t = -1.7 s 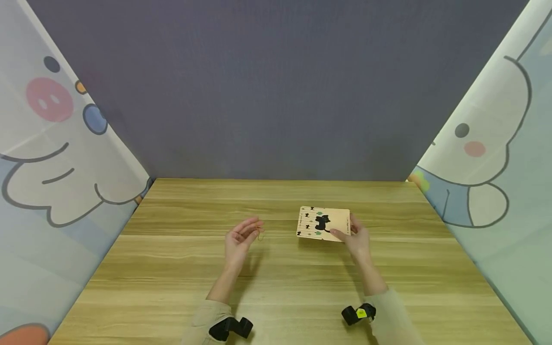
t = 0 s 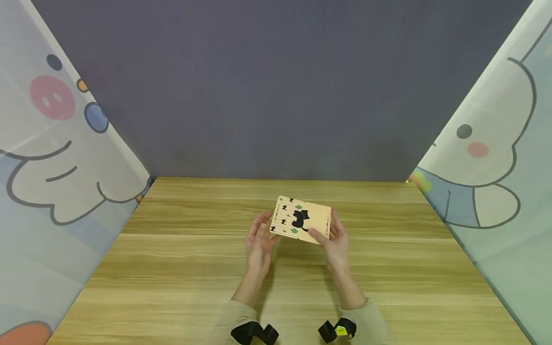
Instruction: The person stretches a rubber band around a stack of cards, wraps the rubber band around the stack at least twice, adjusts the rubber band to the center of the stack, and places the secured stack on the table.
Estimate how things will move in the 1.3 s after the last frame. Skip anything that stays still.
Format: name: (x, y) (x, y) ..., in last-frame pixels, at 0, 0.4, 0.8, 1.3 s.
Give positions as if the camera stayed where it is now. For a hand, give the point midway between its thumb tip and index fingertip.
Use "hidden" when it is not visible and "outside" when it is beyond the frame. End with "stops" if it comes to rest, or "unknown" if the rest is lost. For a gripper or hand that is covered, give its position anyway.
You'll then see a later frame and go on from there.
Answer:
stack of cards with black cat print: (301, 219) (300, 223) (299, 230) (297, 238)
left hand: (264, 221) (268, 220) (269, 217) (272, 208)
right hand: (324, 224) (320, 224) (319, 231) (314, 236)

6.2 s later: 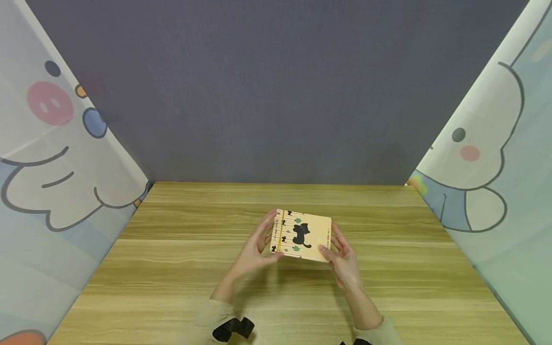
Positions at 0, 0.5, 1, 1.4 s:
stack of cards with black cat print: (302, 235) (299, 229) (299, 224) (300, 223)
yellow rubber band: (281, 231) (278, 224) (279, 220) (279, 219)
right hand: (328, 238) (326, 232) (326, 226) (326, 225)

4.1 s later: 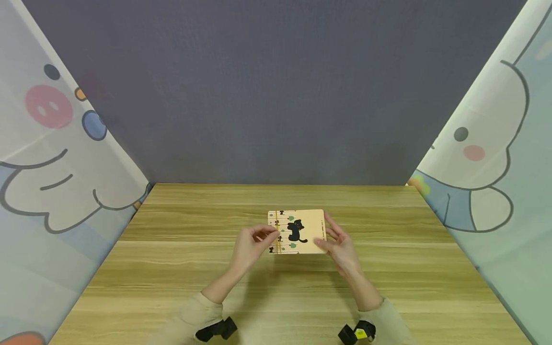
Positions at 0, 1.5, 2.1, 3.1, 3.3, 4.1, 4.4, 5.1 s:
left hand: (278, 237) (281, 219) (276, 217) (279, 214) (279, 215) (288, 217) (282, 212) (263, 221)

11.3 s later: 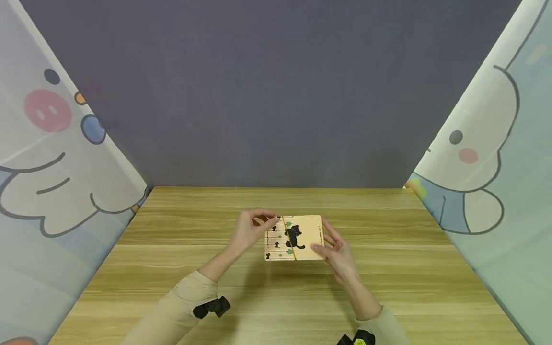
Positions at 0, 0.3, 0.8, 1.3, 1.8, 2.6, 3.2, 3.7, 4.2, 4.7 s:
left hand: (277, 222) (278, 216) (281, 221) (282, 222) (286, 221) (289, 222) (288, 224) (289, 223) (282, 215) (269, 220)

